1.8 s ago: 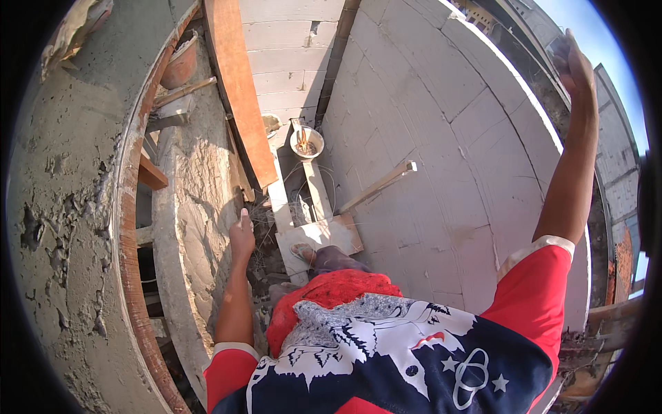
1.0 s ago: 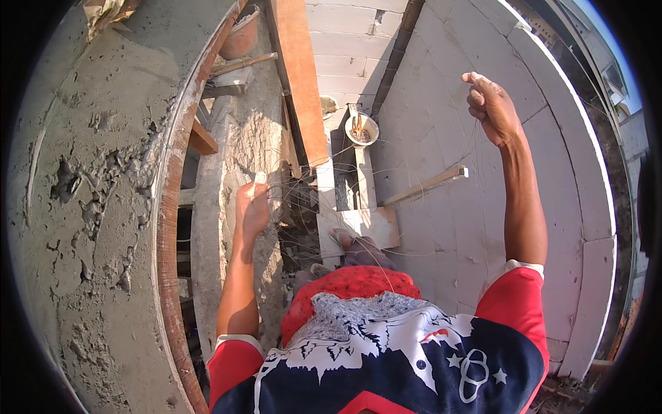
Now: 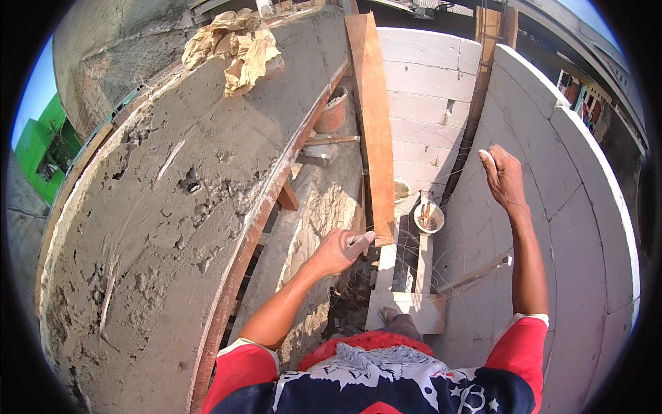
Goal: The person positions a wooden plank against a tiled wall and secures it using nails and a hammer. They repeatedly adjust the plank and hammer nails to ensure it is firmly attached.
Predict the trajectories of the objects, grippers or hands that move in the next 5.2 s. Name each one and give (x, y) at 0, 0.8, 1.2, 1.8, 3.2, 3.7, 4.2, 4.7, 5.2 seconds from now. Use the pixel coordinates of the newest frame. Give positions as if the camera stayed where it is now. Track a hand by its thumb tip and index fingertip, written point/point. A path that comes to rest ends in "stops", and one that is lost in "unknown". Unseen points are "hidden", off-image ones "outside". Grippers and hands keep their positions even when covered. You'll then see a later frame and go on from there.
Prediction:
thin metal tie wire: (424, 233) (389, 213) (391, 216) (420, 197) (374, 191) (407, 155) (399, 154) (414, 66) (451, 170)
left hand: (372, 236)/(358, 248) (344, 218)/(342, 226) (326, 236)/(325, 251) (385, 246)/(383, 255) (344, 209)/(347, 209) (381, 181)/(382, 177) (352, 167)/(353, 166) outside outside/(255, 13)
right hand: (483, 150)/(496, 161) (447, 189)/(447, 197) (463, 156)/(469, 171) (462, 126)/(470, 133) (521, 30)/(526, 33) (417, 120)/(423, 121) (474, 120)/(469, 126) (458, 169)/(452, 175) (462, 177)/(458, 185)

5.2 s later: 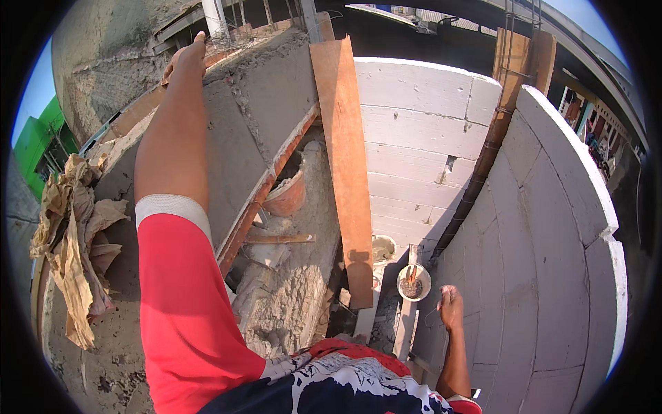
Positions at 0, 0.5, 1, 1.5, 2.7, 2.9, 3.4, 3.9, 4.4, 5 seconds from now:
thin metal tie wire: (434, 274) (449, 264) (420, 301) (400, 286) (447, 305) (448, 308) (407, 313) (422, 324) (399, 323) (441, 314)
left hand: (204, 36)/(181, 60) (195, 22)/(172, 39) (416, 266)/(420, 276) (385, 198)/(396, 192) (419, 304)/(428, 293) (426, 315)/(434, 306) (388, 261)/(391, 274) (413, 317)/(419, 322) (391, 267)/(396, 271) (423, 305)/(429, 306)
right hand: (446, 286)/(440, 292) (462, 255)/(451, 259) (422, 322)/(425, 321) (417, 369)/(413, 372) (469, 319)/(461, 317) (464, 318)/(455, 318) (426, 334)/(420, 332) (431, 331)/(438, 324) (404, 363)/(406, 356) (457, 334)/(451, 337)

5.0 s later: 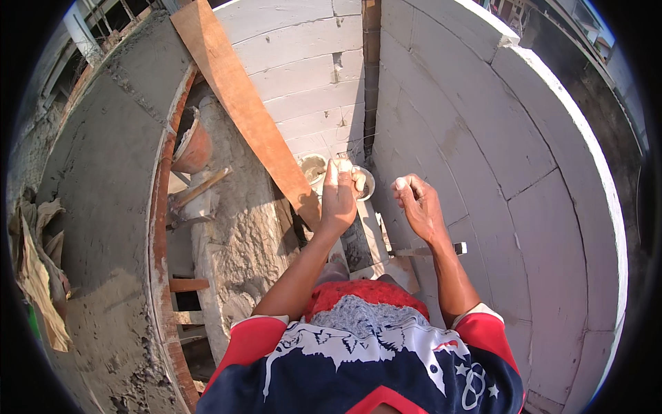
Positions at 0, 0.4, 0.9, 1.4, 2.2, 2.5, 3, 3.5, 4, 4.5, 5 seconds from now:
thin metal tie wire: (370, 171) (358, 171) (361, 192) (363, 193) (345, 197) (344, 199) (324, 196) (313, 156) (276, 184) (264, 184) (261, 158)
left hand: (346, 168)/(353, 168) (339, 185)/(347, 184) (332, 173)/(343, 183) (352, 198)/(363, 198) (338, 174)/(352, 182) (335, 176)/(345, 181) (298, 169)/(311, 174) (226, 109)/(229, 121) (198, 58)/(205, 66) (177, 68)/(188, 71) (155, 79)/(168, 70)
right hand: (397, 184)/(396, 192) (372, 177)/(373, 178) (376, 198)/(376, 187) (396, 145)/(381, 138) (356, 208)/(356, 230) (351, 200)/(350, 220) (348, 212)/(353, 188) (374, 192)/(367, 189) (328, 242)/(331, 247) (331, 281)/(333, 283) (375, 241)/(362, 239)

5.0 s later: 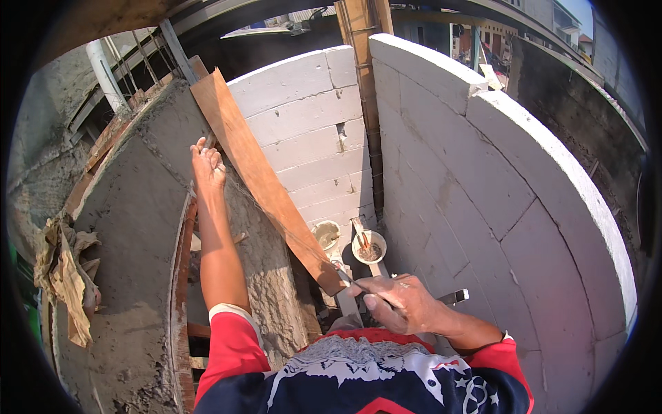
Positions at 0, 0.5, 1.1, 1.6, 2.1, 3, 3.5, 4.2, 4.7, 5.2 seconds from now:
thin metal tie wire: (279, 223) (275, 226) (336, 186) (328, 172) (333, 185) (363, 199) (370, 173) (364, 154) (340, 205) (354, 197)
left hand: (192, 146)/(203, 141) (199, 156)/(211, 149) (290, 142)/(302, 146) (280, 87)/(293, 93) (295, 97)/(305, 101) (341, 166)/(352, 166) (361, 155)/(372, 162) (362, 162)/(377, 173) (332, 167)/(343, 178) (336, 165)/(344, 175)
right hand: (366, 289)/(358, 288) (370, 288)/(366, 288) (397, 264)/(397, 272) (393, 294)/(389, 294) (415, 296)/(406, 309) (416, 264)/(413, 263) (462, 238)/(452, 248) (387, 254)/(383, 255) (393, 268)/(393, 277) (415, 233)/(410, 239)

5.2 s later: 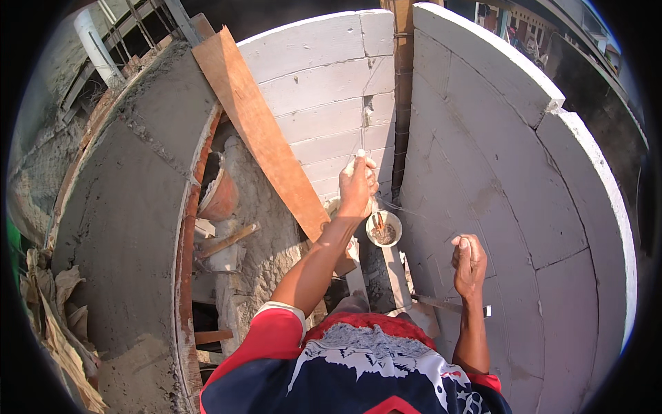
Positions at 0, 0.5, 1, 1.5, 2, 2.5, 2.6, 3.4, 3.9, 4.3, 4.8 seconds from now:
long plywood plank: (267, 145) (267, 145) (267, 145) (267, 145) (267, 145) (267, 145) (267, 145) (258, 139) (280, 94) (305, 70) (351, 73)
thin metal tie wire: (383, 197) (395, 188) (376, 168) (370, 186) hidden hidden hidden (422, 224) (416, 224) (421, 221) (418, 206)
left hand: (362, 153)/(372, 167) (392, 203)/(392, 214) (366, 205)/(367, 206) (384, 206)/(385, 213) (401, 233)/(386, 256) (279, 160)/(277, 163) (258, 148)/(249, 153) (244, 121)/(238, 131) (248, 50)/(236, 60) (275, 14)/(267, 22) outside
right hand: (451, 247)/(442, 251) (406, 148)/(398, 147) (386, 112)/(379, 116) (364, 177)/(363, 180) (338, 241)/(343, 244) (372, 225)/(374, 232) (382, 221)/(383, 229) (423, 205)/(422, 214) (416, 198)/(414, 208) (421, 194)/(419, 203) (423, 192)/(419, 201)

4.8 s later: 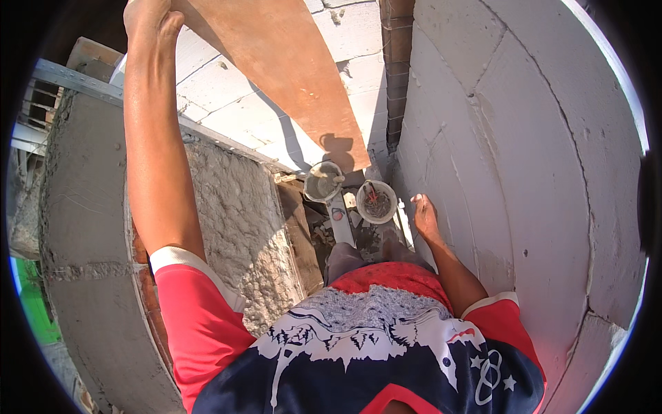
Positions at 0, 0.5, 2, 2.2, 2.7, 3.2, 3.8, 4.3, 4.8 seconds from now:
long plywood plank: (284, 62) (358, 79) (378, 100) (377, 92) (372, 86) (374, 82) (377, 93) hidden hidden
thin metal tie wire: (412, 212) (405, 230) hidden hidden hidden hidden hidden hidden hidden
left hand: outside (313, 2)/outside (359, 54)/(357, 46) (366, 51)/(354, 41) (369, 53)/(352, 46) (370, 54)/(356, 49) (357, 62)/(354, 51) unknown
right hand: (419, 195)/(413, 202) (407, 229)/(404, 231) (377, 140)/(380, 136) (377, 137)/(379, 131) (371, 138)/(372, 130) (370, 137)/(367, 133) (389, 141)/(390, 135) (398, 142)/(401, 132) (397, 124)/(399, 117)

